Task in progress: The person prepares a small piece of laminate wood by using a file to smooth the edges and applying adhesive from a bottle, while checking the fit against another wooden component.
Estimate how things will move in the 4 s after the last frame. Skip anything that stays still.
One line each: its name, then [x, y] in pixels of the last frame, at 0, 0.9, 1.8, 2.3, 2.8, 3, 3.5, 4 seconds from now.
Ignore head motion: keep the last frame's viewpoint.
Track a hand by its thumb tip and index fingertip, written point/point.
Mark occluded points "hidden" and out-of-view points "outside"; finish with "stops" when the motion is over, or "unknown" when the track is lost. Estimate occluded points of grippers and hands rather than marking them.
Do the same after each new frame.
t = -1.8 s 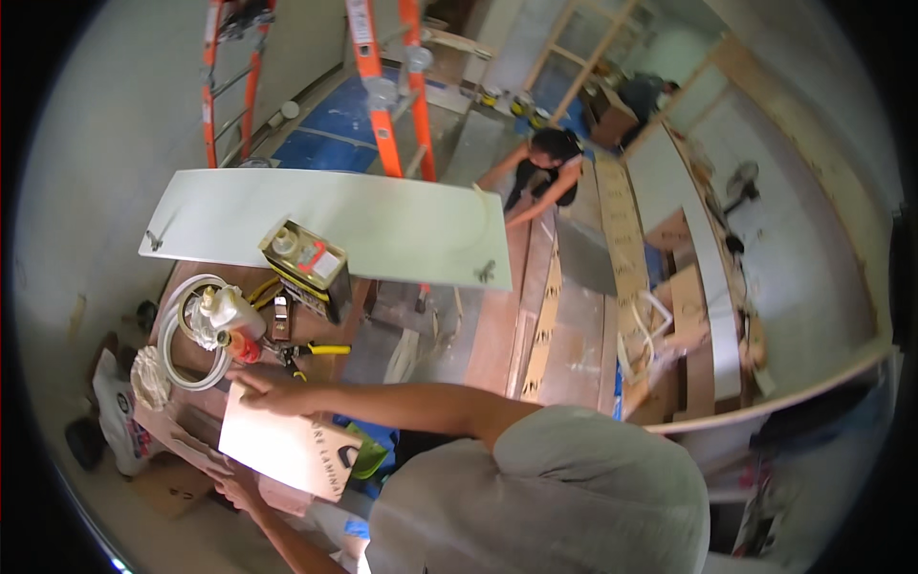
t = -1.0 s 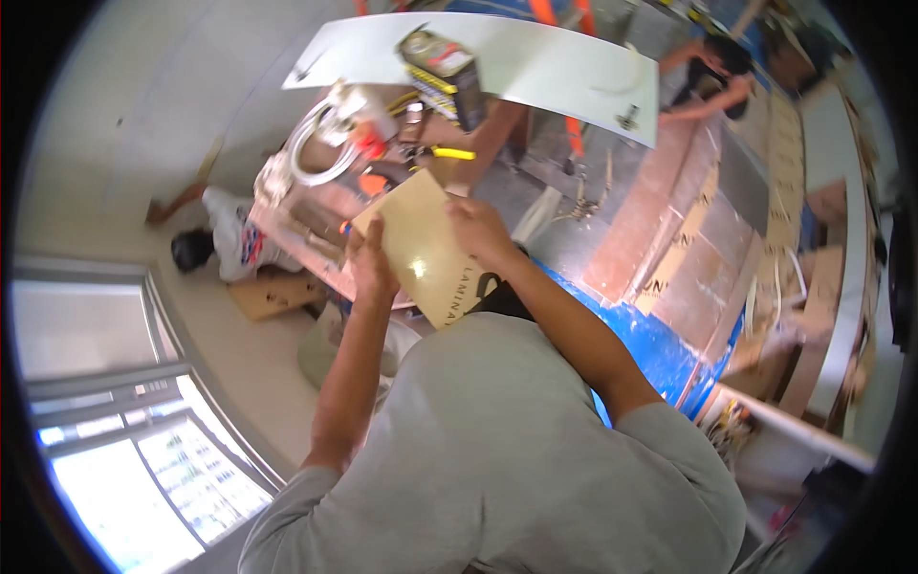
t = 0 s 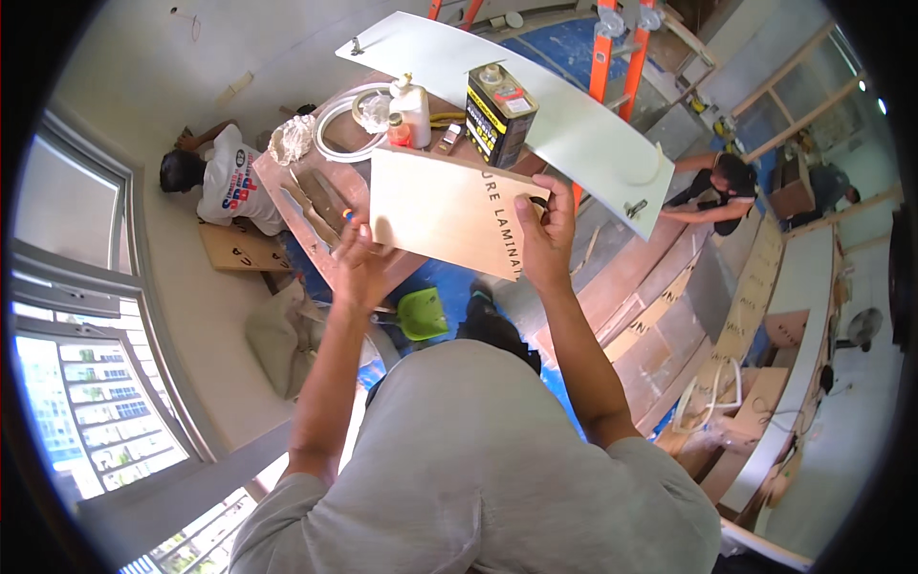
small laminated wood panel with printed lettering: [452, 212] [436, 317] [427, 314] [419, 322] [414, 322] [411, 322] [414, 316] [425, 308]
left hand: [365, 225]/[368, 205] [431, 264]/[429, 255] [375, 274]/[383, 270] [373, 296]/[370, 275] [357, 276]/[362, 273] stops
right hand: [516, 199]/[532, 178] [458, 250]/[484, 258] [462, 254]/[473, 249] [404, 292]/[391, 267] [399, 289]/[389, 266] [399, 287]/[390, 264] [405, 269]/[404, 261] [458, 246]/[459, 248]

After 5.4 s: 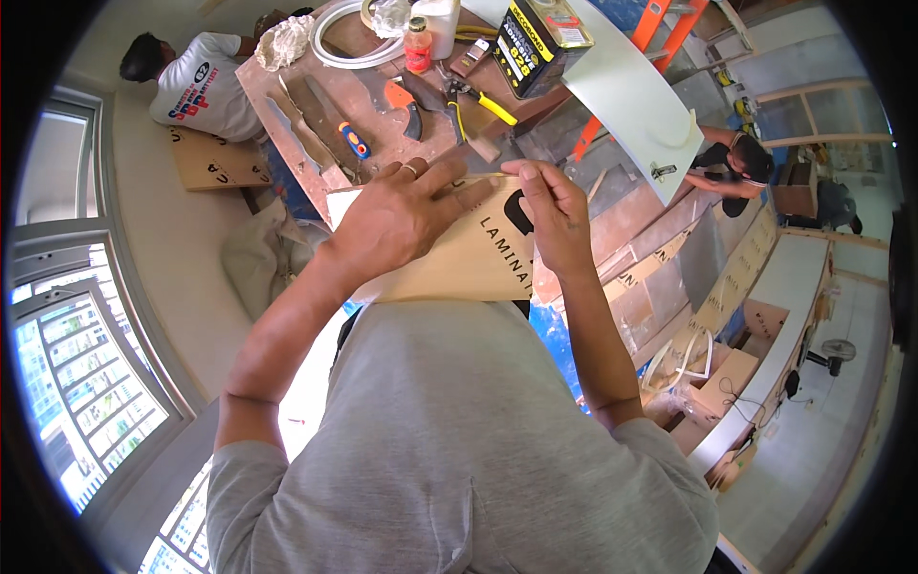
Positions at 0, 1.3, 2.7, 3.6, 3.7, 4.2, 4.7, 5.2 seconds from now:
small laminated wood panel with printed lettering: [456, 244] [510, 177] [365, 115] [400, 125] [407, 126] [382, 115] [385, 147] [389, 165]
long wooden sanding stick with black sandpaper: [306, 132] [309, 146] [377, 82] [336, 115] [345, 121] [336, 163] [353, 152] [354, 150]
left hand: [448, 219]/[480, 184] [342, 171]/[309, 162] [407, 125]/[381, 111] [350, 118]/[337, 113] [358, 118]/[344, 115] [337, 159]/[335, 156] [355, 152]/[354, 147] [367, 161]/[353, 158]
right hand: [524, 168]/[503, 173] [547, 186]/[558, 125] [392, 126]/[394, 80] [423, 123]/[408, 81] [423, 121]/[416, 82] [420, 138]/[399, 98] [413, 176]/[390, 144] [351, 111]/[340, 104]

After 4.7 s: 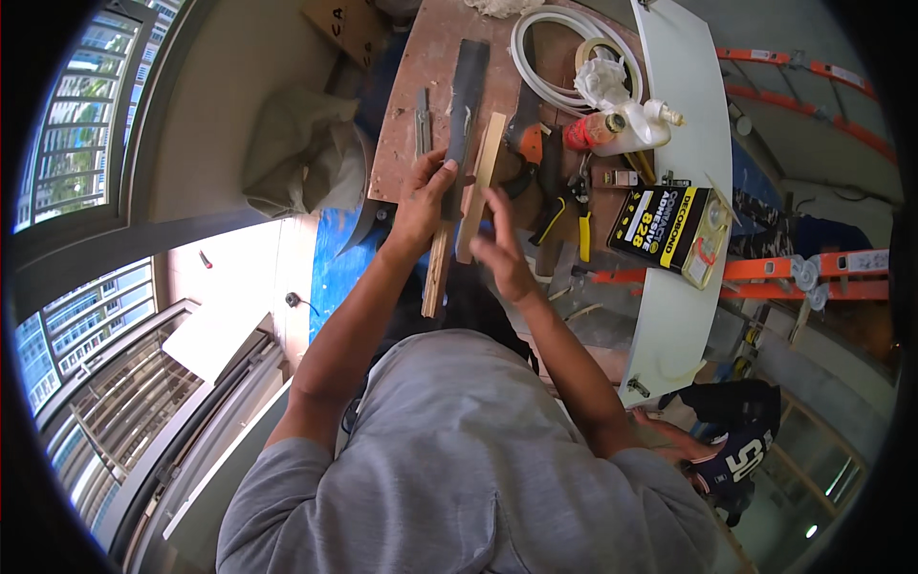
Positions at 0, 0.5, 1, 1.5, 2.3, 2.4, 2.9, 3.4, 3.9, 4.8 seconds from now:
small laminated wood panel with printed lettering: [480, 187] [467, 197] [458, 197] [465, 201] [471, 208] [467, 216] [472, 191] [482, 183] [482, 171] [478, 184]
long wooden sanding stick with black sandpaper: [453, 169] [456, 175] [461, 119] [464, 153] [467, 169] [473, 144] [465, 152] [481, 183] [486, 181] [477, 191]
left hand: [454, 164]/[458, 154] [456, 186]/[447, 165] [469, 119]/[456, 111] [462, 170]/[454, 155] [462, 198]/[454, 179] [473, 160]/[457, 137] [469, 153]/[454, 139] [480, 196]/[460, 174] [485, 164]/[467, 158] [472, 184]/[452, 168]
right hand: [475, 235]/[487, 188] [488, 121]/[487, 103] [474, 124]/[480, 109] [482, 125]/[486, 110] [490, 124]/[485, 111] [487, 124]/[484, 112] [494, 125]/[492, 111] stops

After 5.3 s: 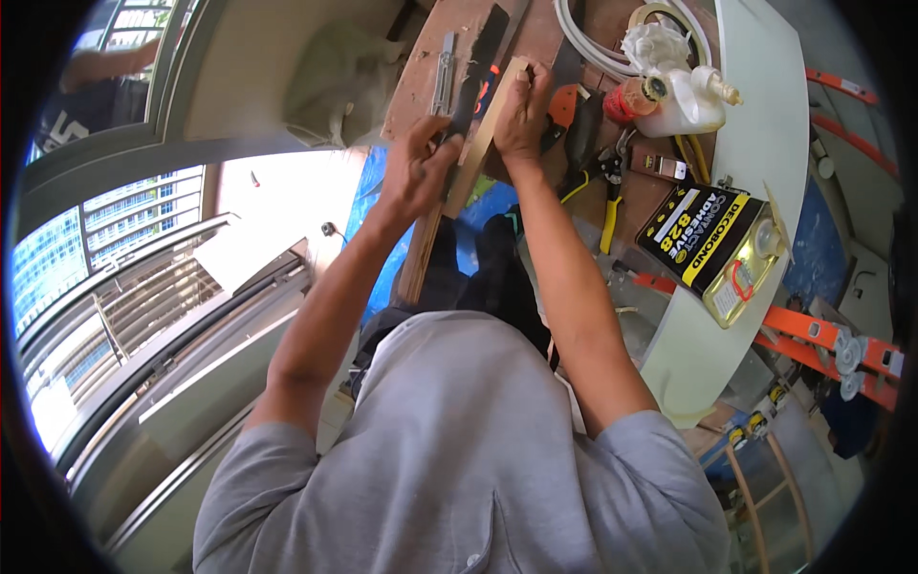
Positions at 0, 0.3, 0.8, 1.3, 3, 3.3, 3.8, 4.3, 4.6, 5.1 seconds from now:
small laminated wood panel with printed lettering: [485, 139] [492, 140] [505, 140] [459, 173] [395, 206] [375, 203] [380, 186] [393, 196] [394, 194] [379, 203]
long wooden sanding stick with black sandpaper: [452, 143] [456, 154] [439, 61] [304, 47] stops
left hand: [455, 141]/[449, 129] [463, 156]/[457, 144] [462, 73]/[438, 41] [421, 131]/[453, 107] [352, 159]/[399, 132] [340, 156]/[388, 122] [342, 139]/[392, 108] [363, 139]/[408, 126] [367, 140]/[421, 123] [361, 151]/[421, 135]
right hand: [524, 72]/[523, 58] [527, 77]/[526, 63] [520, 132]/[552, 98] [527, 142]/[568, 94] [521, 199]/[539, 177] [464, 209]/[481, 205] [554, 227]/[539, 228] [468, 187]/[499, 169] [394, 219]/[501, 159] [382, 258]/[417, 213]

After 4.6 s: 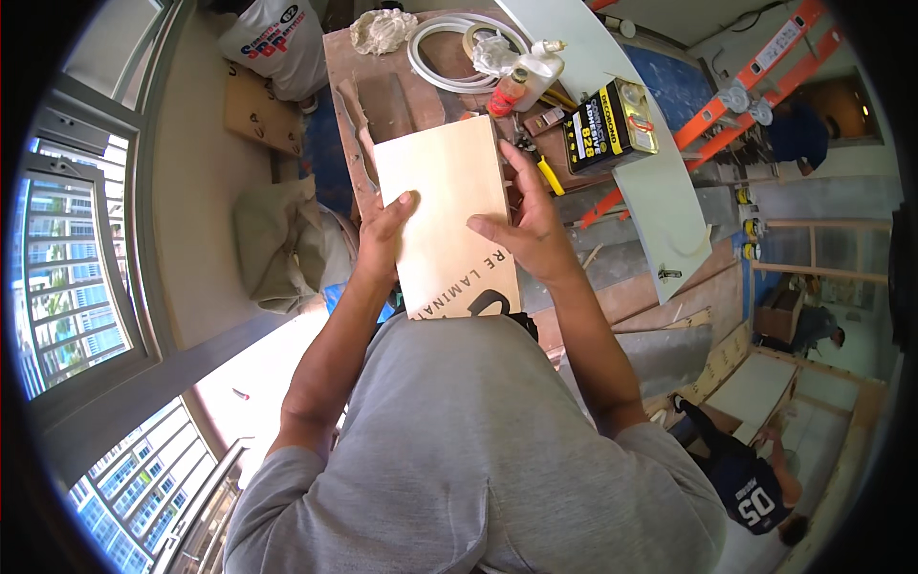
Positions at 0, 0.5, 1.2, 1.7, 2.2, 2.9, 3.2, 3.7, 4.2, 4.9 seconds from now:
small laminated wood panel with printed lettering: [449, 220] [448, 226] [445, 228] [429, 231] [438, 209] [440, 206] [440, 210] [450, 231] [454, 244] [464, 237]
left hand: [411, 195]/[423, 177] [412, 203]/[426, 186] [403, 202]/[433, 186] [389, 204]/[429, 179] [404, 195]/[409, 165] [401, 195]/[408, 172] [401, 201]/[412, 176] [407, 207]/[428, 184] [416, 212]/[443, 197] [426, 205]/[461, 191]
right hand: [471, 220]/[497, 151] [484, 245]/[491, 194] [476, 236]/[497, 177] [448, 233]/[460, 177] [483, 165]/[500, 135] [509, 154]/[506, 144] [500, 154]/[498, 146] [478, 151]/[464, 120] [491, 100]/[472, 131] [505, 160]/[475, 126]

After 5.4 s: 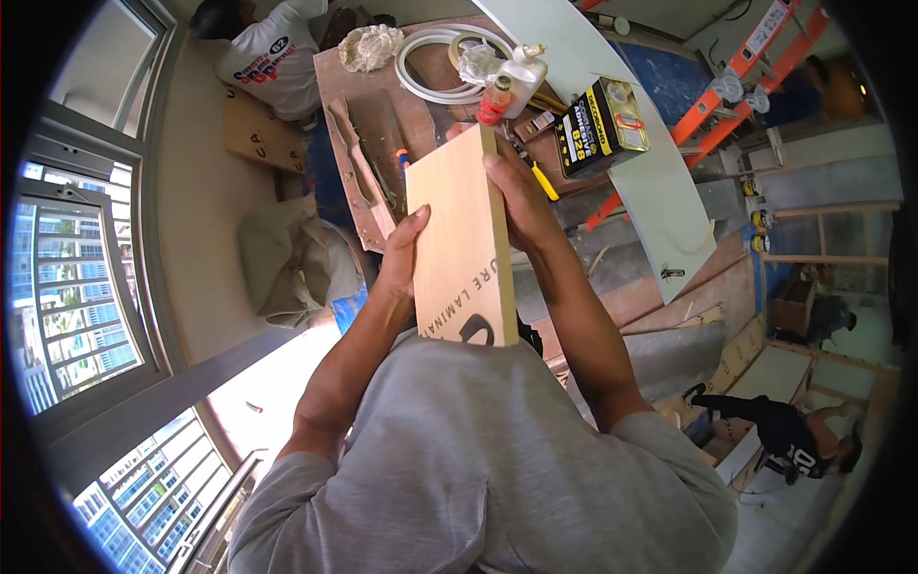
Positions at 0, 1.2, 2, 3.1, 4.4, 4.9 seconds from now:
small laminated wood panel with printed lettering: [459, 238] [413, 177] [471, 198] [493, 256] [528, 197] [473, 187]
left hand: [419, 208]/[456, 201] [368, 157]/[394, 148] [450, 193]/[453, 181] [532, 190]/[533, 180] [403, 201]/[357, 186] [389, 188]/[366, 171]
right hand: [485, 160]/[462, 129] [493, 191]/[463, 161] [521, 178]/[535, 157] [516, 218]/[523, 160] [552, 174]/[557, 160] [484, 164]/[488, 141]

